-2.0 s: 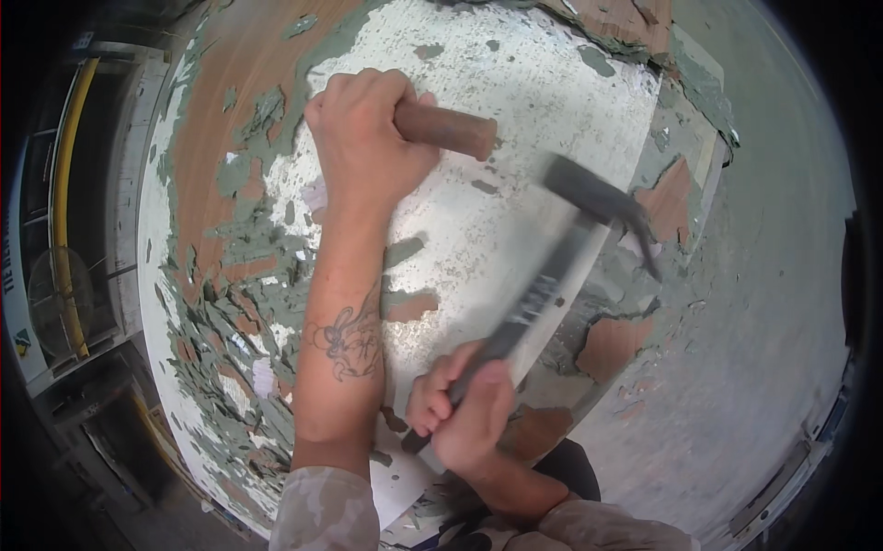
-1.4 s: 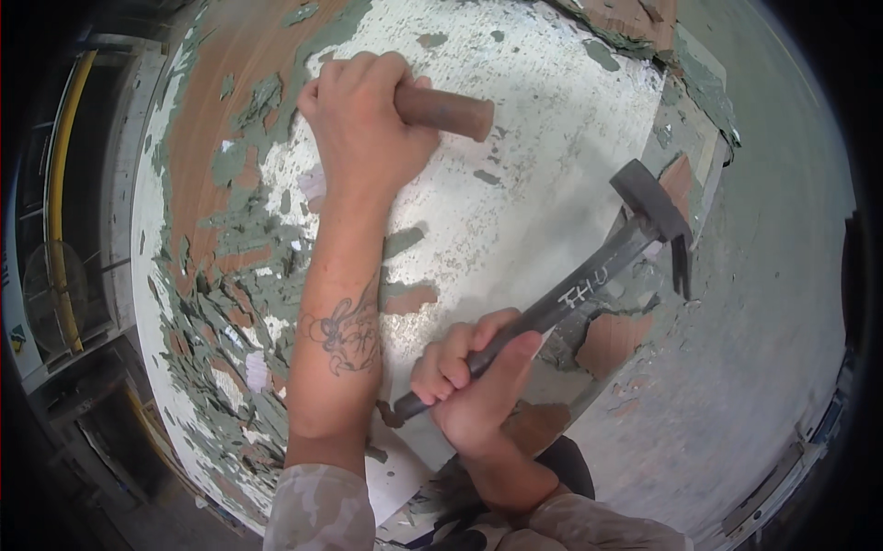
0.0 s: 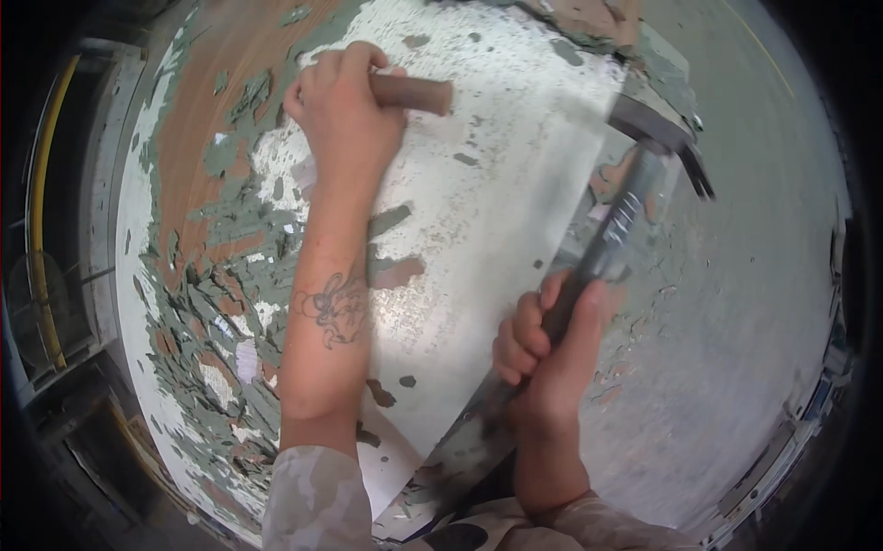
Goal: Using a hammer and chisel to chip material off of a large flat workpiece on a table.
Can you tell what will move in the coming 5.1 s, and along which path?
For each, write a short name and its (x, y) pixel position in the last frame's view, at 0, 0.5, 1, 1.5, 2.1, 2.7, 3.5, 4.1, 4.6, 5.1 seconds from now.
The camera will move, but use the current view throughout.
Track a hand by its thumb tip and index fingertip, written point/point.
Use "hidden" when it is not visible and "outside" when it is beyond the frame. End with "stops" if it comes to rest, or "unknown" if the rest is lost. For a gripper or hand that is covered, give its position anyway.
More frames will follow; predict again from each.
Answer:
black claw hammer: (617, 227) (505, 257) (466, 270) (465, 254) (386, 228) (540, 222) (655, 288) (660, 278) (599, 241) (671, 238)
wooden-handled chisel: (379, 90) (349, 107) (349, 107) (349, 107) (349, 107) (349, 107) (382, 155) (356, 130) (409, 143) (404, 116)
left hand: (396, 84)/(384, 63) (286, 121)/(274, 81) (265, 120)/(245, 85) (258, 120)/(245, 87) (255, 121)/(258, 85) (280, 122)/(235, 78) (469, 160)/(433, 135) (416, 74)/(382, 100) (467, 108)/(452, 124) (458, 65)/(444, 83)
right hand: (618, 287)/(555, 310) (480, 314)/(429, 341) (437, 310)/(383, 325) (396, 284)/(359, 302) (363, 289)/(337, 311) (511, 288)/(483, 316) (640, 337)/(623, 346) (644, 338)/(621, 343) (598, 313)/(574, 316) (665, 298)/(626, 318)

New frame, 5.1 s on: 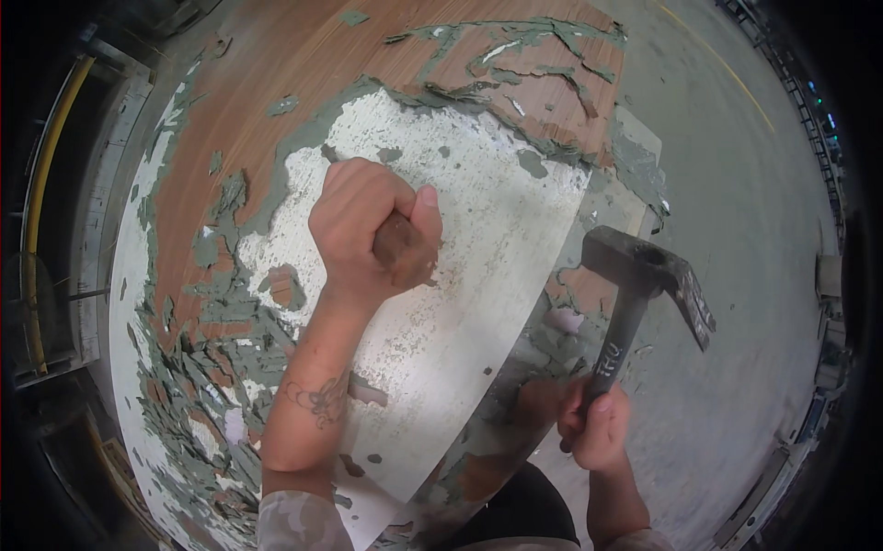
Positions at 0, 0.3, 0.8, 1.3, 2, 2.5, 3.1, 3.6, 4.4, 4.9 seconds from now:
black claw hammer: (620, 337) (598, 351) (504, 341) (537, 342) (604, 395) (520, 349) (535, 331) (503, 317) (526, 339) (571, 360)
wooden-handled chisel: (378, 220) (393, 212) (398, 203) (402, 210) (417, 200) (416, 189) (403, 190) (398, 186) (385, 177) (403, 212)
left hand: (421, 192)/(406, 215) (426, 199)/(412, 216) (424, 196)/(407, 210) (424, 207)/(412, 214) (431, 190)/(410, 211) (429, 190)/(409, 205) (423, 189)/(406, 205) (421, 181)/(402, 197) (414, 181)/(399, 189) (429, 210)/(421, 219)
right hand: (605, 396)/(573, 408) (581, 425)/(548, 428) (488, 407)/(491, 403) (507, 416)/(494, 406) (531, 447)/(510, 421) (493, 418)/(492, 423) (494, 399)/(486, 405) (496, 402)/(486, 409) (489, 402)/(483, 410) (528, 432)/(504, 421)

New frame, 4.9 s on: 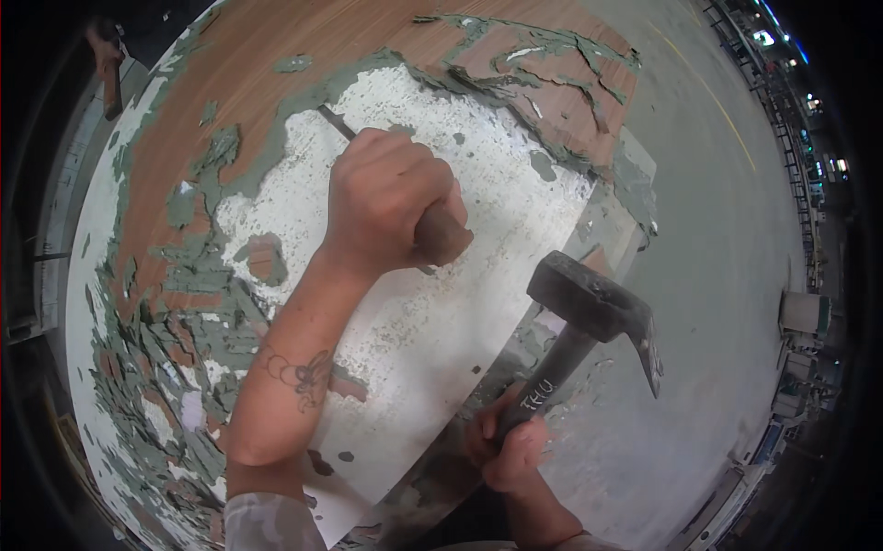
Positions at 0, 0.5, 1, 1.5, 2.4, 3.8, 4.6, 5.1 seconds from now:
black claw hammer: (563, 361) (612, 427) (476, 315) (522, 363) (560, 379) (581, 311) (516, 358) (486, 338)
wooden-handled chisel: (399, 193) (399, 162) (388, 167) (399, 174) (391, 162) (401, 170) (395, 155) (394, 151)
left hand: (439, 191)/(432, 197) (434, 154)/(418, 164) (438, 156)/(417, 165) (432, 151)/(416, 164) (426, 135)/(408, 150) (441, 149)/(429, 164) (437, 138)/(423, 151) (434, 139)/(419, 148)
right hand: (521, 432)/(488, 420) (519, 484)/(454, 466) (413, 419)/(386, 407) (431, 414)/(401, 414) (439, 409)/(395, 414) (546, 391)/(492, 401) (462, 382)/(407, 403) (494, 373)/(427, 392)

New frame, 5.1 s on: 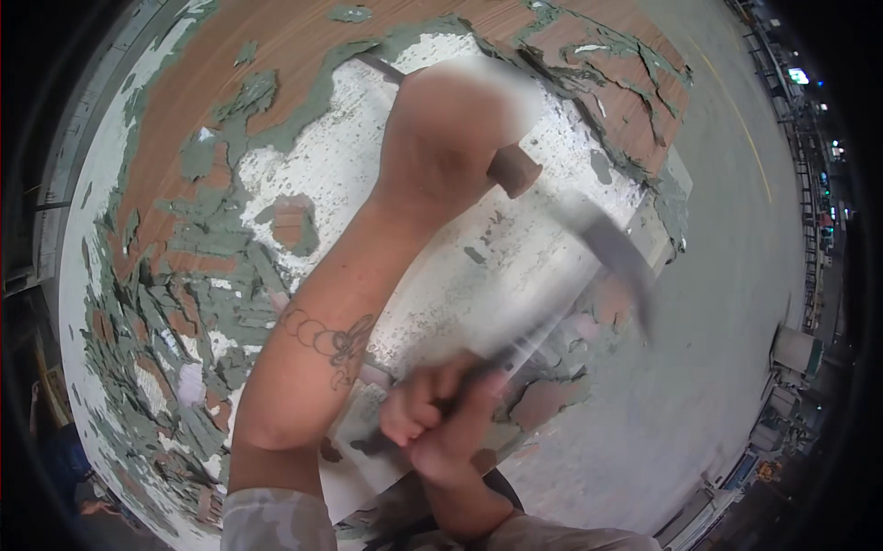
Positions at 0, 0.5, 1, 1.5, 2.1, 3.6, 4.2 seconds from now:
black claw hammer: (531, 337) (526, 325) (611, 309) (658, 329) (631, 378) (595, 364) (560, 307)
wooden-handled chisel: (458, 127) (445, 125) (455, 148) (480, 168) (485, 152) (472, 153) (465, 147)
left hand: (502, 121)/(488, 129) (482, 126)/(474, 128) (512, 144)/(495, 162) (522, 172)/(510, 180) (533, 147)/(505, 162) (523, 176)/(495, 168) (515, 180)/(491, 172)
right hand: (535, 374)/(463, 387) (510, 357)/(444, 378) (587, 366)/(516, 385) (631, 382)/(562, 392) (581, 389)/(579, 379) (583, 361)/(604, 339) (580, 336)/(598, 303)

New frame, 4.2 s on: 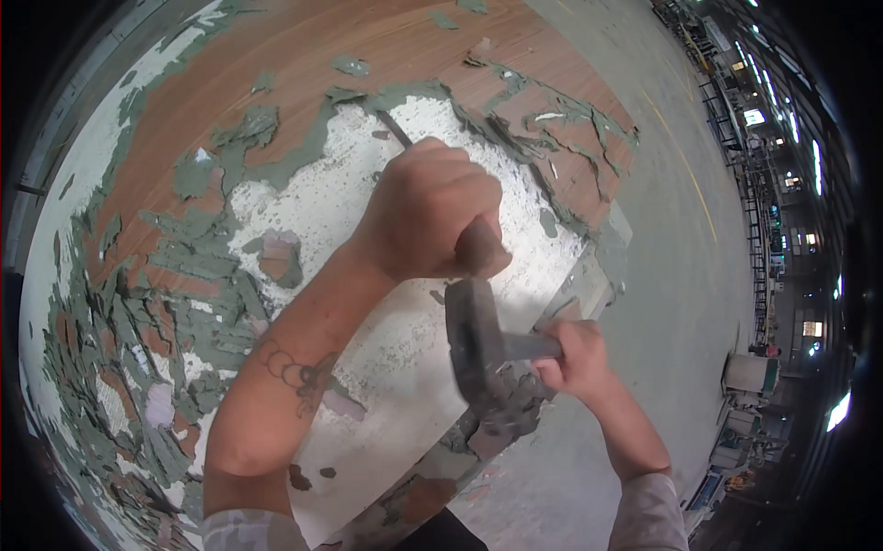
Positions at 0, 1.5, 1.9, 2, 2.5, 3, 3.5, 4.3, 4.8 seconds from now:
black claw hammer: (513, 347) (579, 405) (589, 406) (589, 403) (592, 457) (450, 390) (452, 400) (546, 499) (601, 430)
wooden-handled chisel: (444, 207) (465, 223) (459, 216) (463, 213) (460, 216) (458, 204) (448, 201) (438, 256) (612, 438)
left hand: (483, 236)/(466, 229) (497, 250)/(489, 253) (492, 210)/(480, 226) (495, 209)/(483, 225) (488, 213)/(481, 225) (488, 209)/(477, 222) (475, 188)/(466, 201) (458, 300)/(454, 275) (625, 428)/(617, 427)
right hand: (532, 370)/(547, 342) (558, 439)/(544, 440) (567, 442)/(547, 437) (569, 440)/(549, 437) (541, 496)/(483, 485) (399, 442)/(380, 444) (386, 426)/(364, 431) (541, 514)/(542, 521) (625, 445)/(624, 453)

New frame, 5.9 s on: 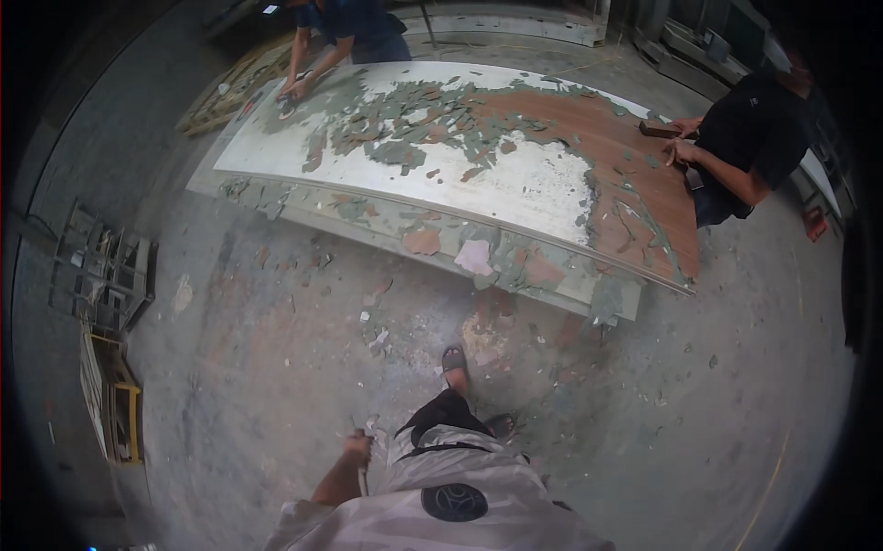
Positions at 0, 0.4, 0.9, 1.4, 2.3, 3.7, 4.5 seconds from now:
black claw hammer: (593, 449) (611, 436) (570, 457) (526, 474) (584, 421) (543, 207) (546, 209)
wooden-handled chisel: (359, 435) (388, 422) (371, 400) (363, 404) (539, 295) (553, 169) (549, 175)
left hand: (373, 435)/(369, 436) (398, 421)/(392, 422) (380, 398)/(376, 398) (370, 399)/(363, 403) (549, 323)/(543, 311) (564, 179)/(561, 167) (562, 183)/(556, 175)
right hand: (554, 484)/(554, 492) (605, 438)/(601, 453) (558, 444)/(557, 462) (518, 478)/(516, 496) (575, 423)/(577, 430) (552, 209)/(535, 202) (554, 207)/(536, 206)

